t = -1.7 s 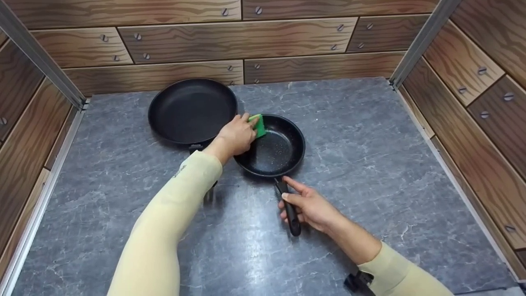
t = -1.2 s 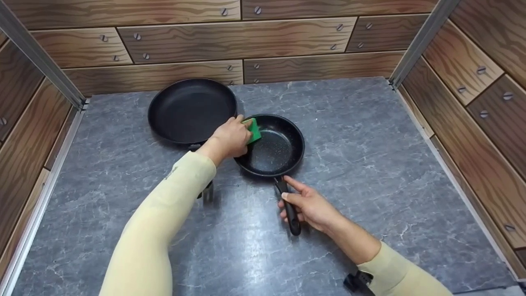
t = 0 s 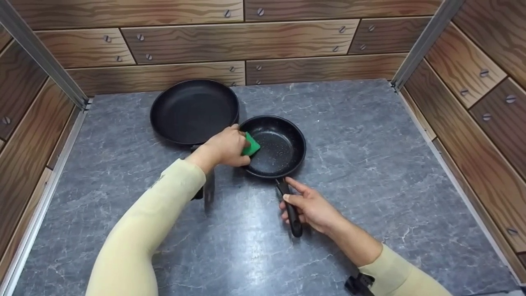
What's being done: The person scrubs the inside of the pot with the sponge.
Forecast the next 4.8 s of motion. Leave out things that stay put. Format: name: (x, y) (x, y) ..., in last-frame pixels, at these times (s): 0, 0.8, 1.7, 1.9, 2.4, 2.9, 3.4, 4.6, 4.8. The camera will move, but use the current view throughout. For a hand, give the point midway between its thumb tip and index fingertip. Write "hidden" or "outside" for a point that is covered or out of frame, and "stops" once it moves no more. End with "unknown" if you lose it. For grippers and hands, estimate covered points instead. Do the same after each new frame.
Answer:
green and yellow sponge: (250, 145) (249, 154) (254, 163) (255, 163) (258, 166) (259, 166) (264, 170) (280, 169) (284, 168)
left hand: (254, 159) (256, 164) (262, 172) (263, 173) (266, 175) (268, 176) (273, 177) (287, 173) (291, 171)

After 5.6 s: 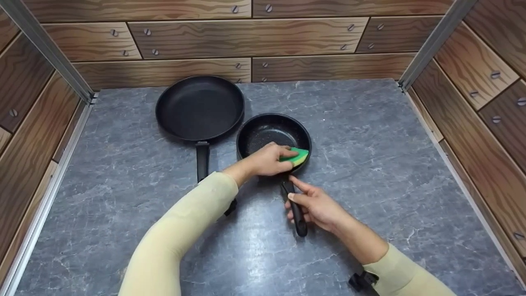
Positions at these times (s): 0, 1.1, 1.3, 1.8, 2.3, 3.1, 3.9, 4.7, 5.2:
green and yellow sponge: (296, 157) (293, 146) (292, 143) (288, 138) (278, 133) (272, 136) (270, 143) (272, 153) (277, 158)
left hand: (303, 162) (300, 158) (299, 155) (294, 150) (284, 145) (276, 148) (277, 154) (278, 162) (282, 168)

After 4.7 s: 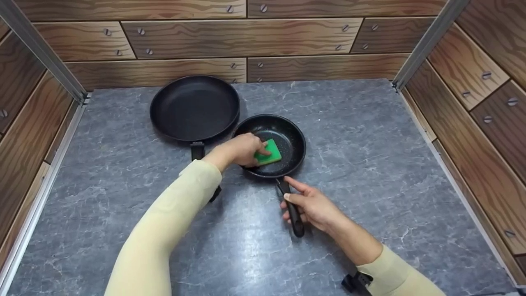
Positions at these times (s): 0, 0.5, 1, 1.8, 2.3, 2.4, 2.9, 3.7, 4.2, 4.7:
green and yellow sponge: (268, 153) (273, 158) (277, 160) (285, 151) (282, 143) (281, 141) (274, 136) (269, 136) (267, 143) (266, 146)
left hand: (273, 162) (277, 168) (282, 169) (289, 160) (288, 153) (286, 151) (280, 146) (275, 147) (273, 153) (273, 152)

